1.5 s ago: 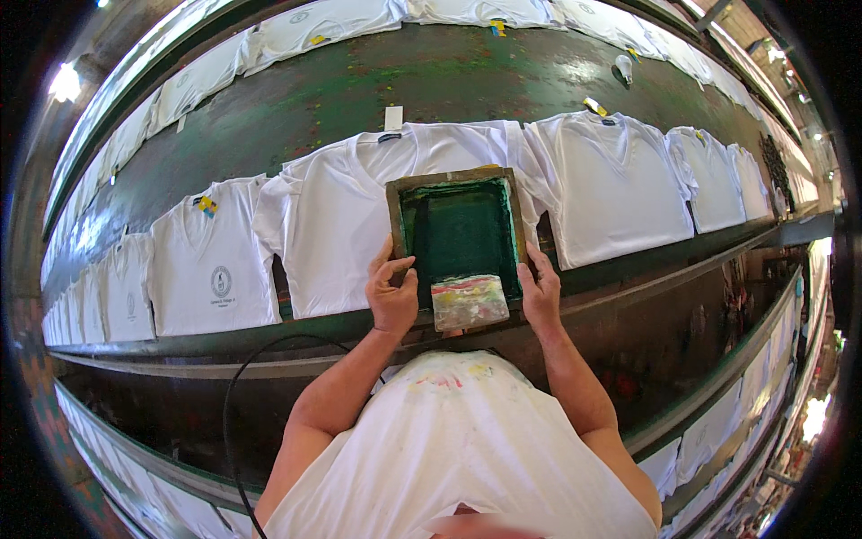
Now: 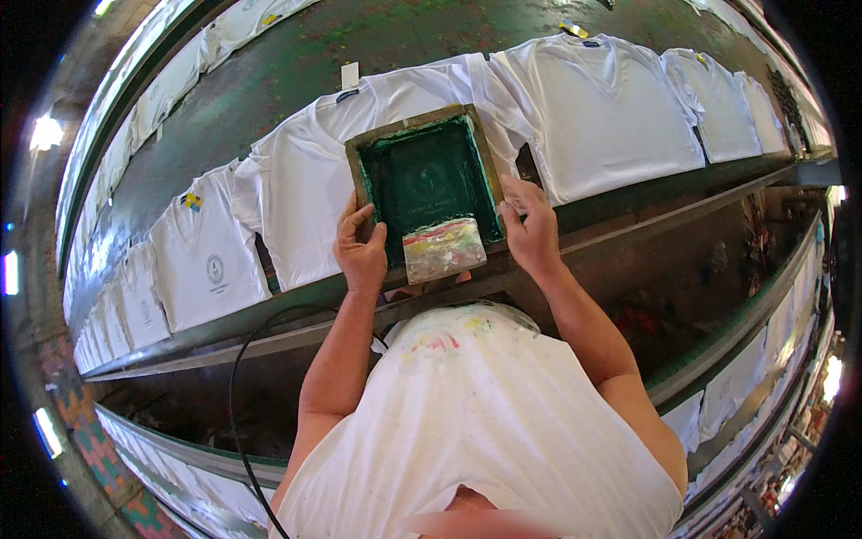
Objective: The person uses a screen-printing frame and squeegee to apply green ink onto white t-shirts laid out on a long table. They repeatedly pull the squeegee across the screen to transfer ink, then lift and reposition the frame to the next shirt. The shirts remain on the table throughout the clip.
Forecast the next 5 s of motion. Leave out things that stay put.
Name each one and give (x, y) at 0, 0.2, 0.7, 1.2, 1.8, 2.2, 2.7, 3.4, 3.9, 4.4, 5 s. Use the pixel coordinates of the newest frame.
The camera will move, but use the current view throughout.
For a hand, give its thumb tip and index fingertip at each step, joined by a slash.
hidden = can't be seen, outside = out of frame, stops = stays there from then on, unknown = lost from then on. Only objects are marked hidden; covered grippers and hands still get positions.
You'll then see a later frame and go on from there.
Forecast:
wooden screen-printing frame: (427, 191) (426, 190) (438, 189) (438, 190) (425, 194) (429, 194) (433, 189) (433, 186) (432, 187) (428, 185) (628, 135)
paint-stained squeegee: (443, 251) (438, 251) (439, 234) (423, 144) (433, 225) (420, 172) (434, 195) (437, 241) (443, 251) (446, 255) (643, 194)
left hand: (379, 223)/(370, 206) (362, 207)/(346, 177) (371, 180)/(384, 130) (368, 178)/(384, 133) (357, 195)/(372, 134) (359, 192)/(374, 133) (365, 187)/(381, 130) (364, 185)/(361, 143) (383, 222)/(382, 199) (374, 229)/(376, 208) (593, 160)/(596, 135)
right hand: (497, 210)/(499, 182) (470, 265)/(458, 237) (476, 238)/(453, 225) (452, 147)/(428, 136) (468, 218)/(439, 210) (455, 171)/(424, 165) (466, 187)/(436, 181) (473, 247)/(437, 237) (490, 230)/(486, 193) (496, 201)/(495, 169) (674, 161)/(666, 142)

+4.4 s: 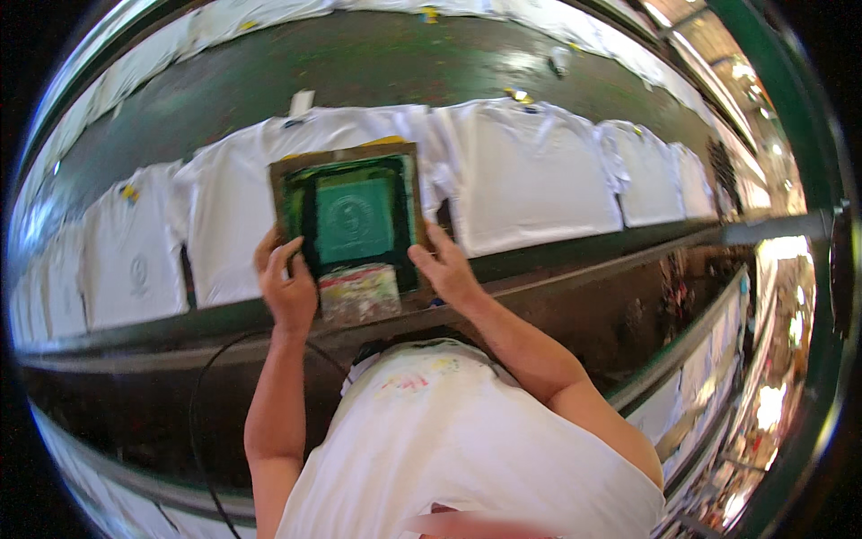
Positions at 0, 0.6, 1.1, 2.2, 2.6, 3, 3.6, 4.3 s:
wooden screen-printing frame: (352, 225) (549, 199) (568, 199) (563, 196) (574, 196) (568, 197) (565, 198) (554, 198)
paint-stained squeegee: (360, 294) (556, 253) (578, 244) (582, 238) (588, 225) (585, 207) (584, 217) (579, 175)
left hand: (295, 259)/(300, 240) (511, 219)/(518, 196) (539, 218)/(545, 206) (534, 215)/(533, 202) (531, 178)/(550, 145) (528, 172)/(542, 148) (525, 172)/(540, 147) (520, 174)/(535, 145)
right hand: (413, 248)/(416, 218) (591, 224)/(586, 207) (606, 220)/(601, 207) (599, 253)/(595, 233) (601, 236)/(593, 221) (596, 209)/(586, 199) (594, 227)/(586, 215) (585, 183)/(574, 173)

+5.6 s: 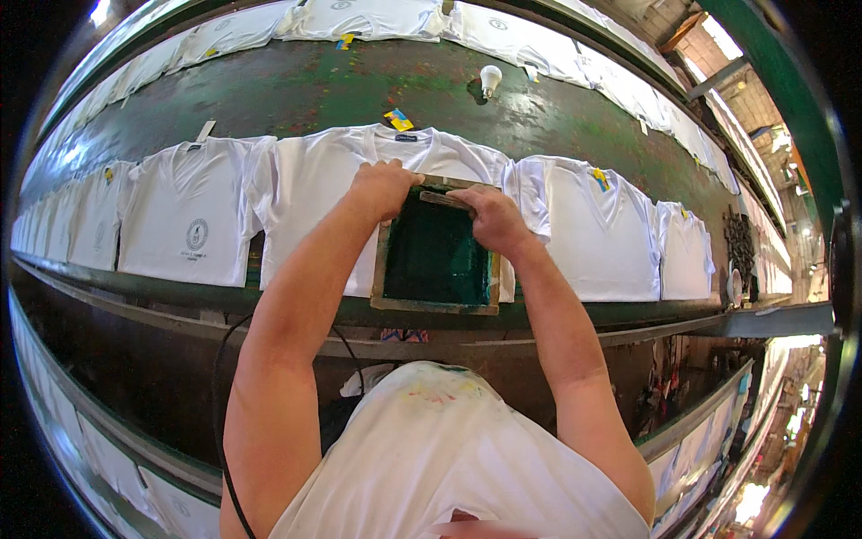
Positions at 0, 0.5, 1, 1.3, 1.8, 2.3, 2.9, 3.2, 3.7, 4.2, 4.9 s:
wooden screen-printing frame: (438, 243) (440, 242) (439, 241) (436, 241) (538, 248) (635, 274) (617, 265) stops
paint-stained squeegee: (448, 199) (434, 287) (435, 293) (430, 304) (529, 309) (631, 317) (617, 305) (616, 307) (611, 306) (628, 300) (646, 250)
left hand: (388, 210)/(419, 181) (383, 205)/(405, 178) (385, 246)/(393, 219) (378, 254)/(393, 234) (485, 256)/(491, 235) (612, 286)/(622, 272) (591, 277)/(600, 267) (588, 278)/(595, 269) (584, 276)/(587, 265) (586, 240)/(606, 207) (591, 234)/(602, 216)
right hand: (473, 214)/(452, 195) (460, 302)/(438, 285) (484, 285)/(495, 259) (490, 276)/(502, 252) (578, 283)/(581, 262) (657, 302)/(656, 291) (640, 288)/(642, 275) (639, 290)/(641, 275) (636, 290)/(637, 273) (633, 316)/(632, 300) (645, 263)/(650, 255)

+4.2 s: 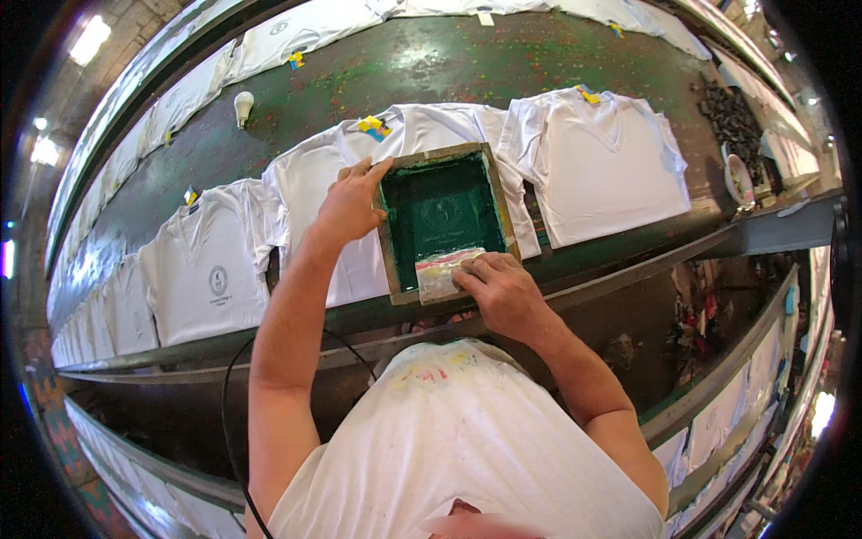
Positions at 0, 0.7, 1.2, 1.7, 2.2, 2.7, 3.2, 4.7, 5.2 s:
wooden screen-printing frame: (444, 221) (451, 223) (449, 223) (442, 221) (439, 224) (441, 222) (445, 220) (552, 190) (657, 183)
paint-stained squeegee: (451, 275) (491, 184) (440, 200) (454, 258) (439, 228) (437, 185) (449, 248) (566, 256) (670, 232)
left hand: (379, 212)/(389, 160) (397, 198)/(410, 167) (395, 187)/(404, 174) (378, 216)/(399, 167) (371, 220)/(394, 169) (376, 216)/(398, 168) (378, 215)/(398, 165) (492, 220)/(495, 203) (636, 205)/(643, 190)
right hand: (475, 294)/(458, 273) (493, 204)/(504, 188) (459, 219)/(450, 199) (483, 249)/(464, 246) (469, 232)/(442, 224) (469, 186)/(440, 180) (478, 251)/(448, 244) (605, 221)/(600, 194) (695, 208)/(688, 195)

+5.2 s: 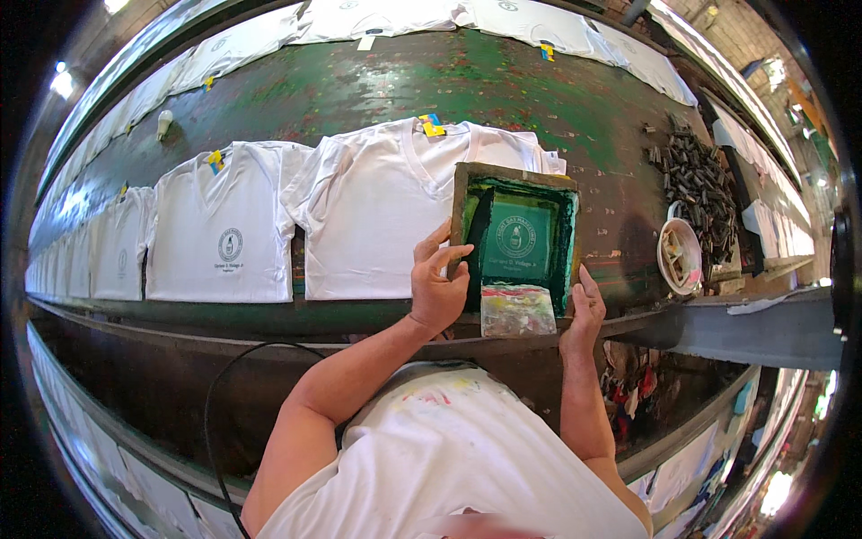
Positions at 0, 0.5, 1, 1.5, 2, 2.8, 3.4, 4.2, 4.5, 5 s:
wooden screen-printing frame: (513, 243) (489, 241) (485, 246) (484, 246) (486, 245) (486, 247) (487, 247) (488, 246) (487, 243) (482, 238)
paint-stained squeegee: (517, 310) (497, 300) (494, 305) (498, 300) (496, 285) (493, 270) (493, 224) (492, 239) (490, 288) (492, 298)
left hand: (460, 268)/(470, 250) (438, 265)/(443, 251) (435, 268)/(439, 257) (431, 267)/(431, 258) (422, 263)/(427, 240) (421, 271)/(427, 249) (422, 269)/(427, 252) (422, 265)/(428, 249) (423, 259)/(428, 242) (429, 264)/(438, 239)
right hand: (576, 283)/(579, 265) (547, 272)/(550, 252) (551, 276)/(550, 257) (530, 312)/(526, 291) (519, 294)/(504, 280) (517, 282)/(495, 268) (519, 238)/(496, 220) (518, 250)/(493, 235) (503, 308)/(489, 287) (526, 303)/(532, 274)

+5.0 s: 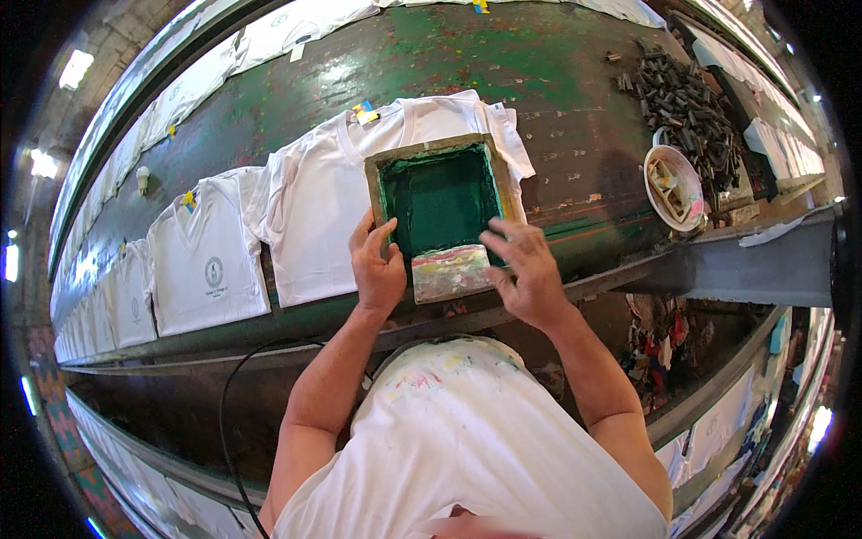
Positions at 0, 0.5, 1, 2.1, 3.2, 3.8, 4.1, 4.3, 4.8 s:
wooden screen-printing frame: (439, 212) (446, 207) (545, 301) (648, 383) outside outside outside outside (207, 446)
paint-stained squeegee: (451, 272) (453, 289) (509, 375) (601, 426) outside outside outside (387, 528) (257, 441)
left hand: (391, 249)/(394, 223) (385, 251)/(392, 238) (463, 315)/(485, 299) (320, 433)/(341, 428) (556, 452)/(567, 451) (611, 480)/(596, 496) (586, 494)/(562, 511) (560, 504)/(531, 522) (446, 529)/(407, 526)
right hand: (492, 271)/(488, 239) (531, 252)/(545, 210) (597, 368)/(592, 343) (624, 471)/(627, 445) outside outside outside (323, 523)/(326, 528) (202, 394)/(201, 399)

